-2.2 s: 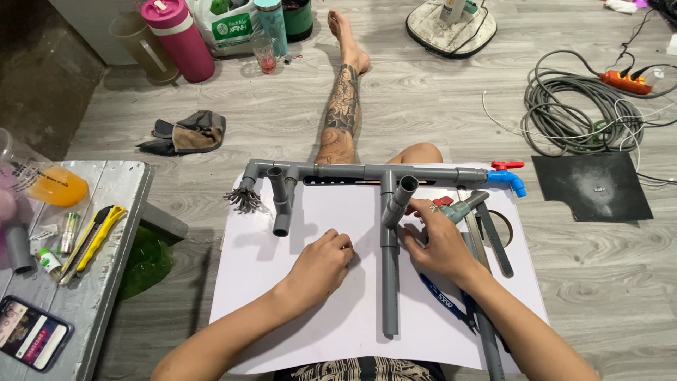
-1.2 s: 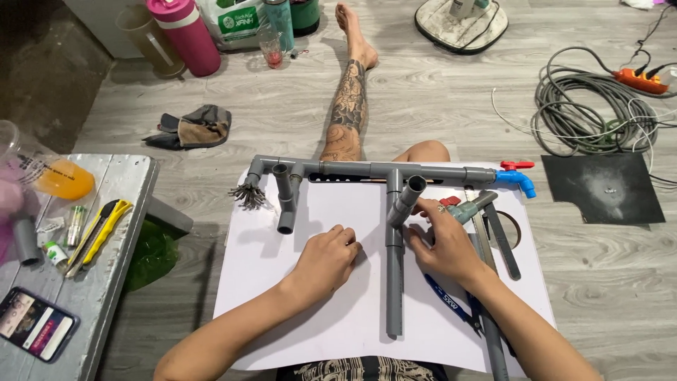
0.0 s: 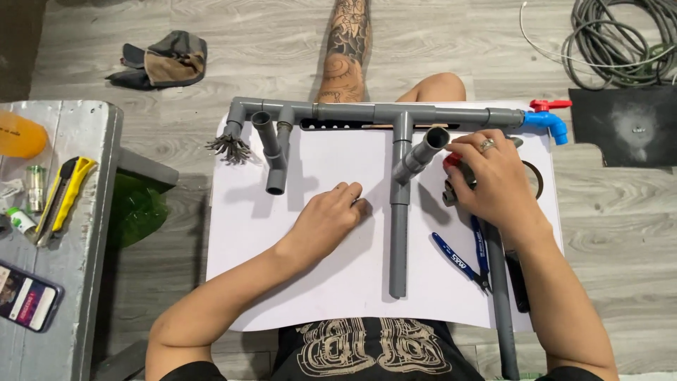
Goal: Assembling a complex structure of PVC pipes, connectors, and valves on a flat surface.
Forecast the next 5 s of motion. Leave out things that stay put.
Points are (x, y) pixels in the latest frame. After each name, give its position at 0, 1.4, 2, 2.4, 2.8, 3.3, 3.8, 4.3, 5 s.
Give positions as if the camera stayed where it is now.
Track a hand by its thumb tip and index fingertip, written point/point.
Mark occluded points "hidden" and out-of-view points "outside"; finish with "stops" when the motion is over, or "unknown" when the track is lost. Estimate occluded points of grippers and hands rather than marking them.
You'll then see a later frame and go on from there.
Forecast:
grey-green ball valve with red handle: (471, 159) (486, 125) (495, 123) (503, 160) (528, 176) (477, 104) (464, 92) (462, 104) (451, 116)
left hand: (357, 204)/(360, 202) (351, 190)/(357, 186) (353, 187)/(351, 170) (401, 207)/(416, 207) (503, 193)/(509, 159) (475, 143)/(481, 66) (461, 132)/(462, 58) (457, 135)/(459, 75) (446, 132)/(447, 86)
right hand: (453, 166)/(448, 148) (495, 146)/(503, 117) (528, 125)/(539, 106) (505, 139)/(509, 122) (536, 180)/(520, 159) (561, 166)/(510, 154) (555, 153)/(506, 153) (548, 152)/(504, 150) (498, 147)/(479, 145)

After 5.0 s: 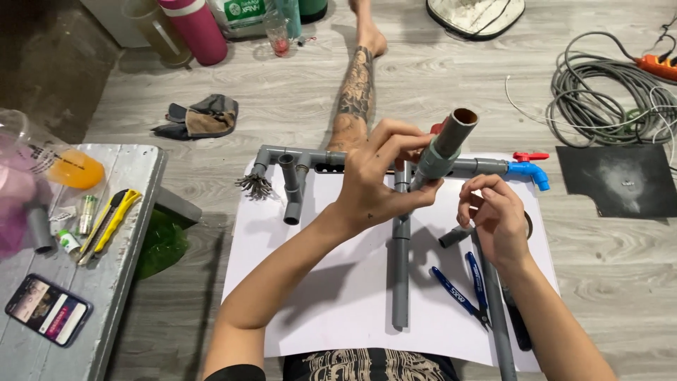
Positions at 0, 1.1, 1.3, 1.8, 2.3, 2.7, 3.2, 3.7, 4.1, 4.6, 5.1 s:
left hand: (436, 173)/(434, 137) (433, 186)/(421, 117) (433, 188)/(428, 121) (372, 179)/(368, 183) (379, 167)/(365, 184) (388, 124)/(363, 139) (419, 266)/(431, 288) outside outside (405, 207)/(427, 169) (420, 212)/(413, 198)
right hand: (487, 190)/(471, 188) (411, 232)/(419, 189) (409, 229)/(412, 188) (412, 228)/(411, 192) (414, 233)/(411, 196) (411, 226)/(413, 187) (418, 249)/(416, 194) (413, 231)/(412, 193) (416, 230)/(414, 194) (416, 229)/(415, 198) (407, 219)/(408, 212)

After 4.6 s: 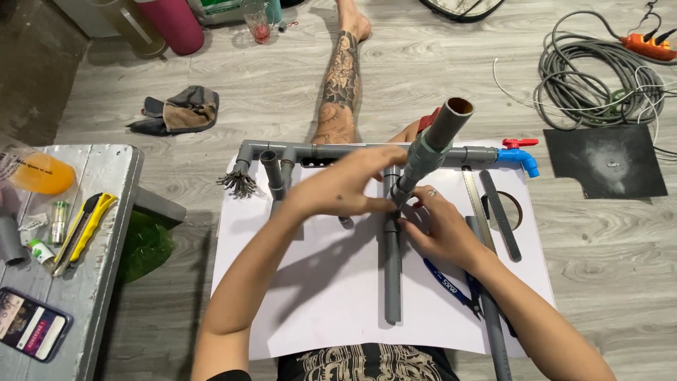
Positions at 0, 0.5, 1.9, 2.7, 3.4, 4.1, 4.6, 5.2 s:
grey-green ball valve with red handle: (424, 155) (423, 155) (423, 160) (420, 161) (391, 172) (425, 98) (439, 171) (437, 172)
short grey pipe with coupler: (403, 187) (403, 189) (402, 191) (403, 197) (414, 205) (365, 140) (370, 165) (371, 168)
left hand: (392, 203)/(413, 163) (407, 207)/(400, 193) (408, 211)/(390, 197) (402, 218)/(408, 204) (406, 212)/(420, 198) (381, 142)/(388, 120) (407, 177)/(409, 148) (412, 181)/(407, 153)
right hand: (405, 223)/(403, 192) (395, 213)/(397, 206) (386, 217)/(388, 200) (390, 220)/(388, 199) (385, 216)/(388, 190) (387, 221)/(388, 189) (464, 190)/(463, 152) (471, 181)/(459, 156)

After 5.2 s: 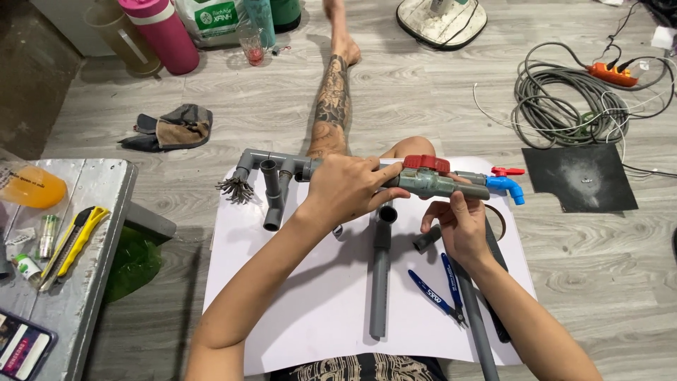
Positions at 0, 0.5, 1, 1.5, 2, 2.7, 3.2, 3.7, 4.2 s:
grey-green ball valve with red handle: (427, 182) (433, 184) (431, 186) (464, 185) (429, 208) (419, 226) hidden hidden hidden
short grey pipe with coupler: (365, 178) (367, 173) (398, 195) (414, 208) (405, 246) (390, 260) stops
grey PVC tee fitting: (274, 213) (274, 213) (274, 213) (274, 213) (274, 213) (274, 213) (274, 213) (265, 229) (268, 219)
short grey PVC pipe: (271, 180) (271, 180) (271, 180) (271, 180) (271, 180) (271, 180) (270, 195) (269, 206) (270, 205)
left hand: (404, 191)/(399, 165) (394, 193)/(370, 171) (396, 185)/(407, 183) (413, 218)/(418, 219) (391, 245)/(396, 235) (372, 216)/(383, 200) (287, 186)/(259, 148) (286, 218)/(266, 191) (287, 220)/(275, 208)
right hand: (460, 192)/(448, 168) (462, 201)/(453, 172) (431, 206)/(436, 187) (446, 193)/(454, 182) (423, 221)/(425, 207) (417, 227)/(434, 236) (396, 234)/(382, 218) (390, 233)/(376, 224) (391, 236)/(377, 226)

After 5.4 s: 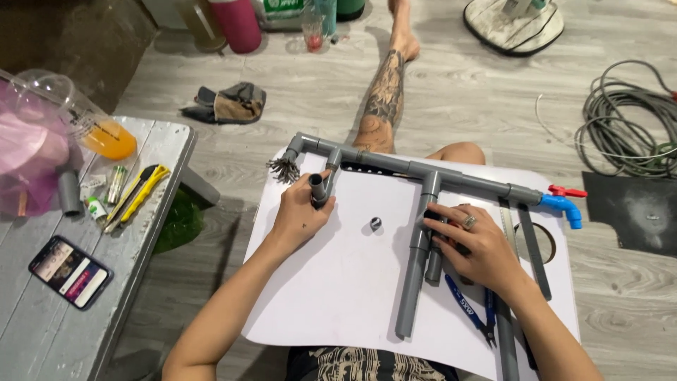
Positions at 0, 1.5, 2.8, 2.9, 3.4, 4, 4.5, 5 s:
grey PVC tee fitting: (319, 198) (395, 249) (369, 222) (372, 223) (361, 224) (380, 250) (385, 259) (375, 219)
short grey PVC pipe: (316, 186) (429, 248) (367, 189) (380, 190) (404, 217) (418, 257) (424, 264) (501, 196)
left hand: (330, 201)/(330, 173) (399, 248)/(403, 230) (382, 221)/(378, 198) (385, 226)/(375, 200) (384, 233)/(374, 202) (394, 256)/(397, 255) (407, 278)/(406, 252) (383, 228)/(384, 210)
right hand: (435, 236)/(423, 222) (423, 253)/(420, 234) (476, 217)/(488, 201) (476, 219)/(488, 202) (494, 205)/(492, 199) (423, 271)/(420, 244) (442, 263)/(425, 259) (499, 209)/(512, 205)

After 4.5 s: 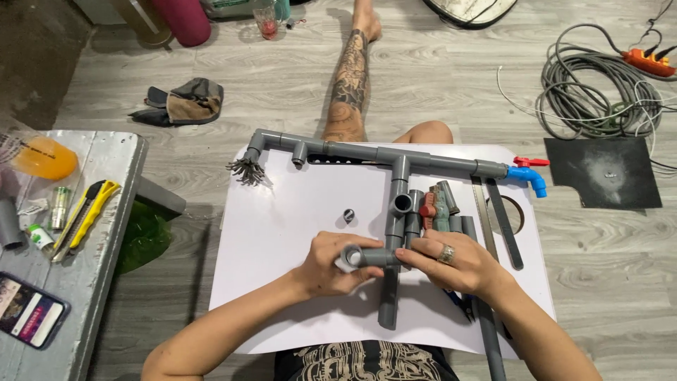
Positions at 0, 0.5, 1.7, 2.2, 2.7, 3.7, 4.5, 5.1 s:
grey PVC tee fitting: (358, 257) (343, 217) (391, 250) (502, 212) (496, 192) (480, 193) (486, 201) (481, 200)
short grey PVC pipe: (397, 257) (469, 178) (465, 199) stops
left hand: (383, 272)/(379, 246) (354, 224)/(354, 206) (374, 247)/(384, 238) (370, 231)/(377, 216) (354, 221)/(360, 206) (355, 228)/(363, 212) (349, 231)/(361, 210) (356, 236)/(373, 217)
right hand: (415, 254)/(398, 251) (468, 190)/(480, 185) (409, 256)/(408, 240) (477, 219)/(483, 197) (508, 186)/(501, 185) (497, 191)/(489, 183) (498, 191)/(508, 191) (492, 191)/(508, 184)

